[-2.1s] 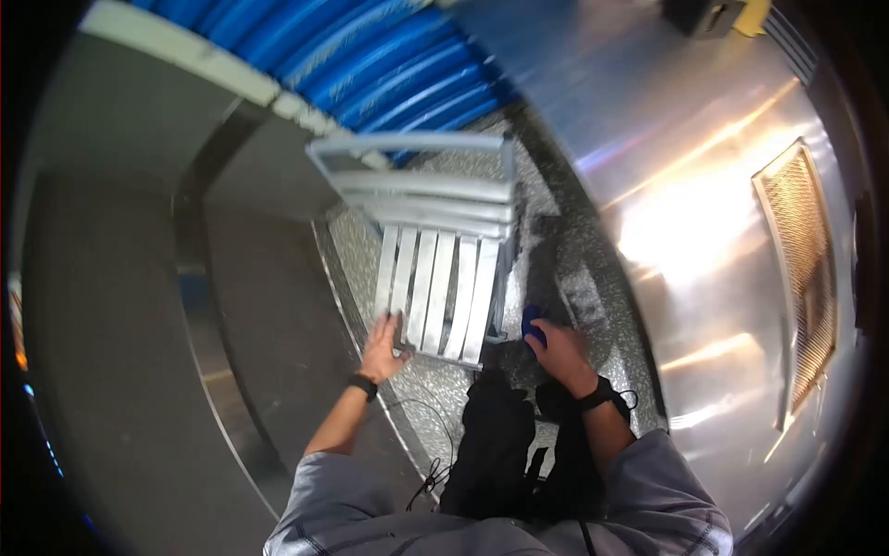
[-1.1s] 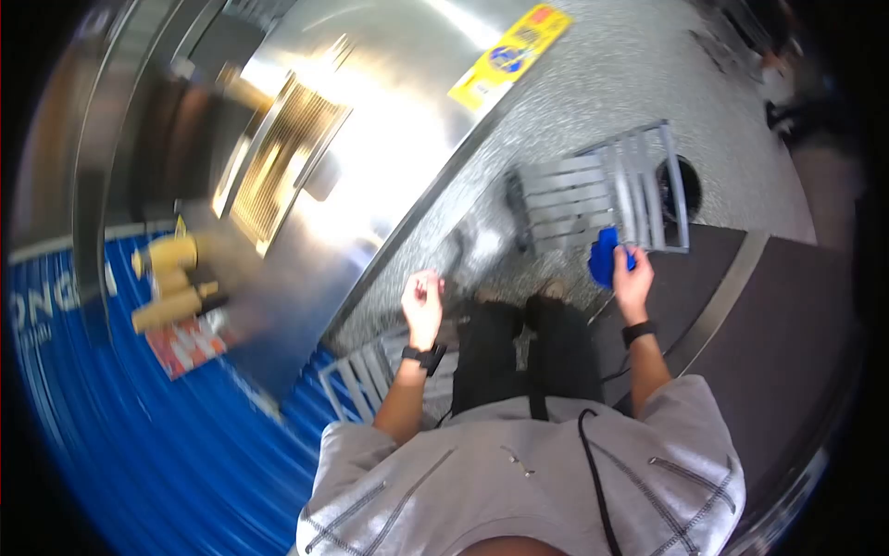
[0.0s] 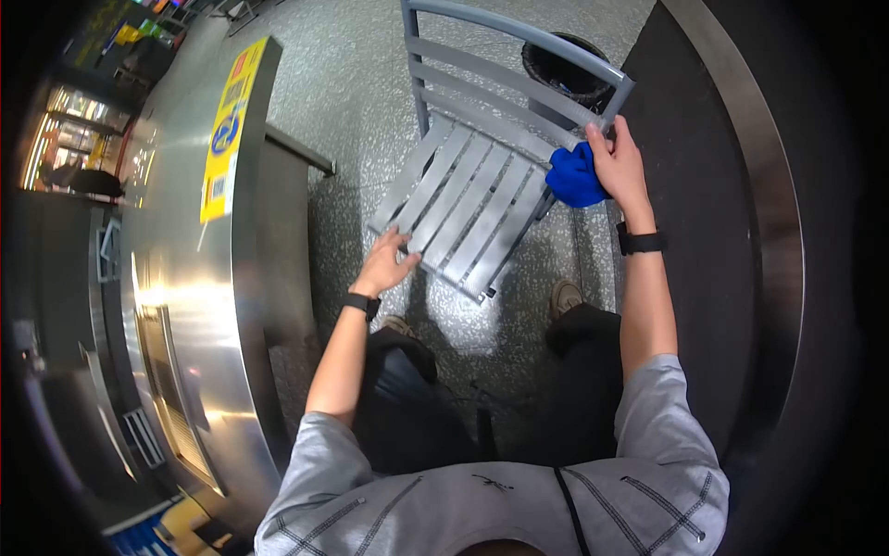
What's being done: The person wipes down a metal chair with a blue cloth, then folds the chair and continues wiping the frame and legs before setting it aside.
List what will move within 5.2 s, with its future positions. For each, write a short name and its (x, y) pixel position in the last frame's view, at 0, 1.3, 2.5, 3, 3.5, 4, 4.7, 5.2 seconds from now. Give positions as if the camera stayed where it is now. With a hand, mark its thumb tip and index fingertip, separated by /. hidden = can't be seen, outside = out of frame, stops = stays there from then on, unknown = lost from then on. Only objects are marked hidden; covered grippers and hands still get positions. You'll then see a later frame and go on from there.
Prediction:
blue cloth: (575, 175) (562, 434) (625, 414) (514, 288) (491, 266) (458, 263) (494, 273) (511, 256)
gray slatted metal folding chair: (493, 167) (510, 181) stops
left hand: (416, 256)/(406, 238) (548, 425)/(517, 344) (610, 442)/(646, 395) (533, 315)/(525, 270) (500, 286)/(492, 250) (471, 283)/(454, 251) (509, 300)/(492, 248) (460, 275)/(447, 236)
right hand: (589, 126)/(602, 119) (615, 433)/(612, 413) (658, 414)/(653, 391) (612, 404)/(610, 399) (588, 406)/(587, 404) (592, 402)/(591, 400) (488, 296)/(506, 241) (514, 241)/(511, 228)

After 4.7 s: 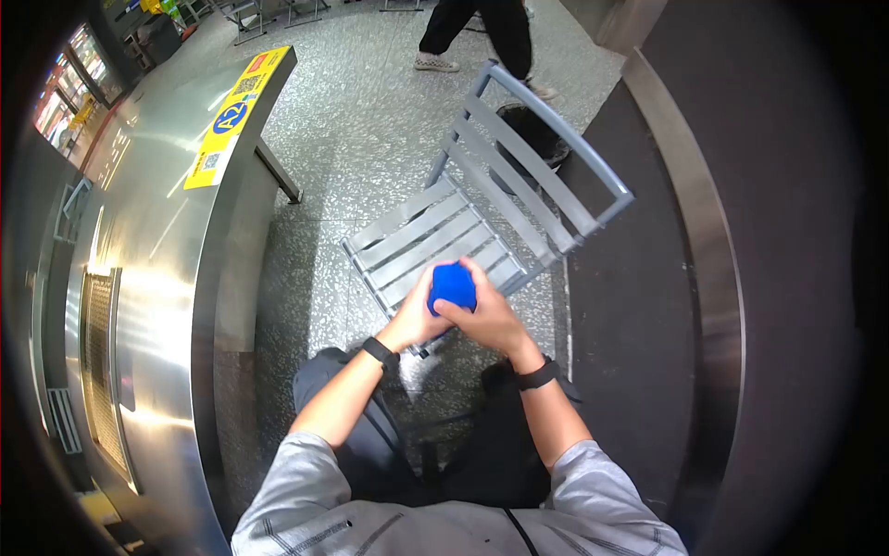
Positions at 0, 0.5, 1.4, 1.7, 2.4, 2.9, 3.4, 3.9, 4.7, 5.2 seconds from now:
blue cloth: (451, 286) (465, 280) (610, 247) (588, 270) (575, 365) (537, 424) (520, 414) (476, 404) (500, 397) (492, 424)
gray slatted metal folding chair: (475, 215) (475, 215) (469, 245) (457, 251) (479, 330) (469, 330) (459, 327) (449, 316) (455, 313) (469, 326)
left hand: (462, 314)/(452, 264) (415, 295)/(407, 258) (416, 340)/(424, 314) (404, 355)/(409, 328) (577, 383)/(579, 300) (548, 370)/(565, 312) (531, 364)/(554, 310) (493, 354)/(506, 312) (534, 345)/(551, 314) (528, 386)/(548, 370)
right hand: (444, 304)/(465, 259) (470, 267)/(468, 256) (618, 227)/(629, 209) (599, 244)/(603, 242) (579, 348)/(595, 326) (526, 420)/(548, 397) (508, 408)/(527, 386) (463, 405)/(489, 374) (486, 392)/(512, 366) (480, 413)/(493, 398)

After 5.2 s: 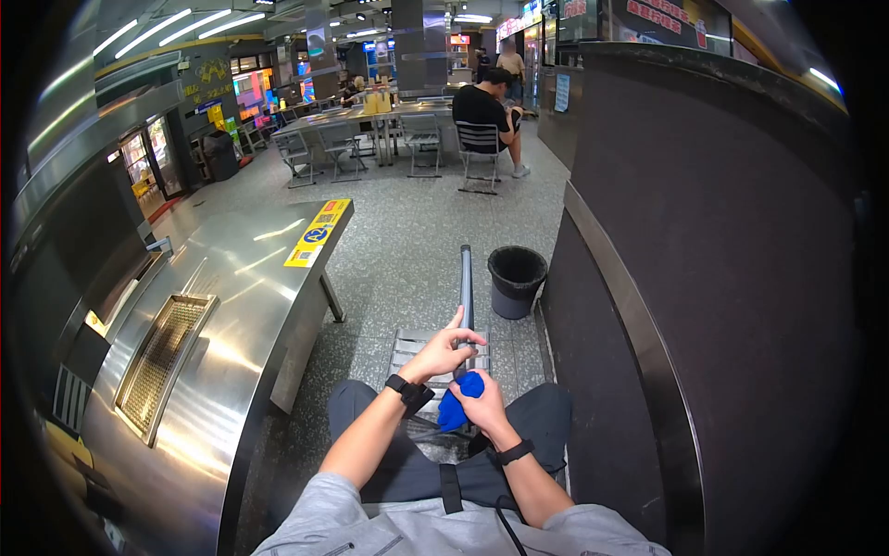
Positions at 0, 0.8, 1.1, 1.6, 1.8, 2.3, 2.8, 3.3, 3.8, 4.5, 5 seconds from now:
blue cloth: (460, 398) (460, 416) (462, 439) (507, 314) (499, 300) (493, 373) (500, 317) (495, 407) (514, 310) (542, 325) (532, 420)
gray slatted metal folding chair: (449, 347) (450, 355) (450, 367) (453, 388) (453, 387) (454, 384) (452, 389) (451, 391) (459, 387) (470, 389) (458, 389)
left hand: (473, 355)/(484, 346) (466, 367)/(485, 351) (458, 390)/(462, 348) (485, 440)/(474, 393) (487, 444)/(478, 398) (493, 439)/(491, 402) (500, 435)/(473, 396) (516, 455)/(468, 388) (519, 458)/(498, 396) (536, 461)/(528, 411) (521, 470)/(520, 445)
right hand: (450, 384)/(460, 380) (448, 410)/(459, 396) (449, 433)/(455, 424) (508, 300)/(529, 288) (487, 300)/(516, 281) (485, 379)/(502, 356) (494, 324)/(512, 314) (480, 416)/(506, 403) (511, 321)/(519, 294) (534, 329)/(543, 303) (526, 427)/(533, 413)

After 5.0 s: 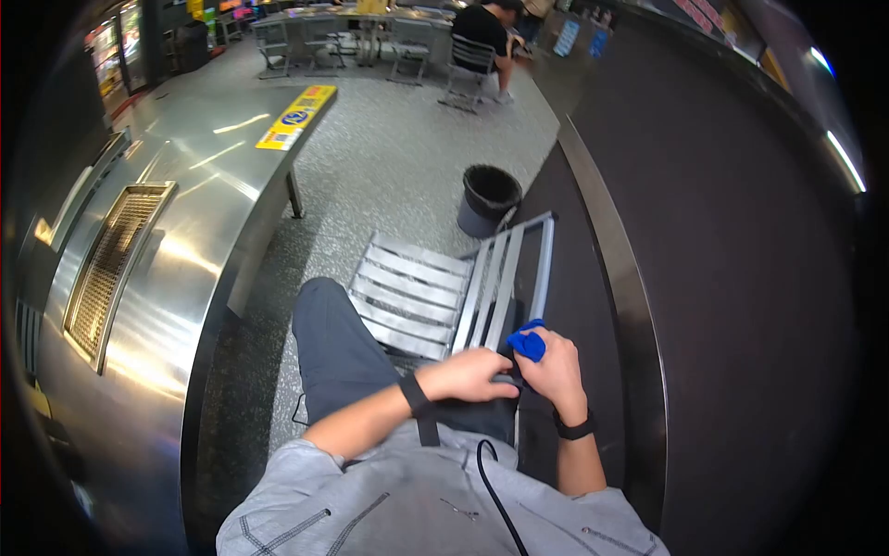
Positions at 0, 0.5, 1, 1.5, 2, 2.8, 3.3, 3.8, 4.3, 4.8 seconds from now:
blue cloth: (526, 342) (521, 310) (528, 236) (528, 246) (497, 287) (447, 358) (463, 303) (440, 322) (461, 323) (442, 318)
gray slatted metal folding chair: (451, 299) (450, 291) (447, 292) (448, 293) (433, 284) (425, 280) (425, 274) (418, 271) (428, 273) (423, 268)
left hand: (512, 394)/(509, 367) (502, 388)/(494, 358) (496, 373)/(485, 357) (487, 381)/(479, 365) (471, 355)/(460, 318) (466, 324)/(476, 316) (466, 284)/(469, 252) (466, 286)/(469, 252) (492, 298)/(493, 259) (454, 288)/(479, 260)
right hand: (520, 349)/(527, 335) (515, 305)/(520, 296) (534, 217)/(524, 216) (543, 222)/(522, 217) (505, 259)/(488, 260) (442, 337)/(450, 318) (446, 307)/(465, 283) (427, 319)/(447, 310) (444, 318)/(464, 305) (428, 313)/(444, 300)

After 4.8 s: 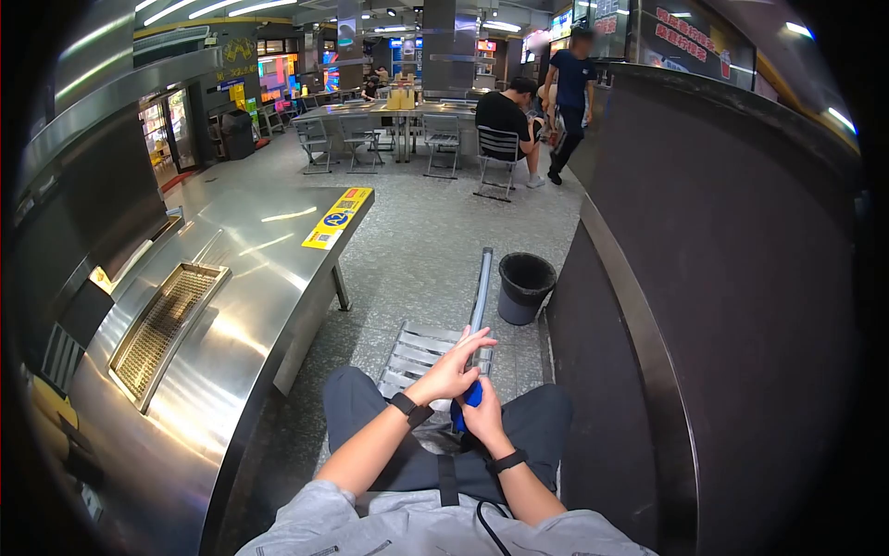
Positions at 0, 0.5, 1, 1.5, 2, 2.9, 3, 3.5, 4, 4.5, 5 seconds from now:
blue cloth: (468, 399) (459, 383) (481, 371) (493, 372) (483, 395) (507, 388) (504, 400) (502, 413) (480, 361) (502, 382) (522, 378)
gray slatted metal folding chair: (449, 354) (457, 337) (464, 348) (471, 349) (460, 349) (467, 348) (472, 350) stops
left hand: (475, 371)/(496, 344) (480, 330)/(487, 312) (472, 328)/(483, 326) (469, 335)/(493, 340) (462, 329)/(496, 342) (482, 348)/(511, 358) (495, 354)/(518, 361) (509, 373)/(514, 365) (494, 370)/(480, 339) (508, 392)/(505, 373) (526, 386)/(522, 363)
right hand: (455, 395)/(470, 383) (449, 374)/(467, 366) (473, 360)/(490, 351) (484, 358)/(506, 354) (477, 377)/(492, 381) (510, 374)/(524, 369) (510, 382)/(520, 380) (519, 382)/(515, 380) (570, 368)/(555, 368) (551, 376)/(543, 375) (556, 371)/(546, 368)

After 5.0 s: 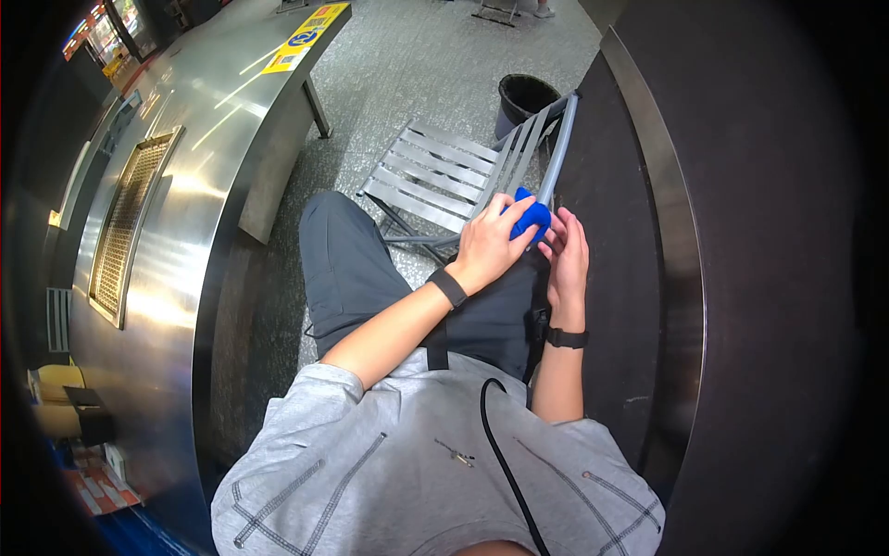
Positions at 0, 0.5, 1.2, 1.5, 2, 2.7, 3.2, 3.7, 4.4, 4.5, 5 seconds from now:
blue cloth: (529, 218) (450, 192) (434, 226) (443, 229) (455, 238) (491, 278) (549, 219) (534, 154) (522, 150) (518, 143) (488, 138)
gray slatted metal folding chair: (475, 178) (457, 169) (418, 204) (422, 207) (428, 215) (442, 236) (421, 235) (418, 231) (423, 195) (416, 191) (396, 208)
left hand: (533, 229)/(531, 199) (467, 192)/(460, 168) (471, 238)/(469, 221) (473, 234)/(477, 225) (504, 241)/(475, 204) (522, 260)/(508, 240) (485, 216)/(472, 211) (468, 245)/(467, 225) (429, 207)/(446, 180) (443, 197)/(447, 171) (434, 170)/(399, 166)
right hand: (571, 216)/(557, 209) (471, 193)/(484, 171) (383, 338)/(394, 308) (470, 238)/(443, 246) (496, 209)/(460, 204) (518, 242)/(488, 234) (603, 223)/(578, 201) (567, 126)/(539, 122) (557, 142)/(531, 135) (550, 137)/(525, 134) (510, 133)/(502, 138)

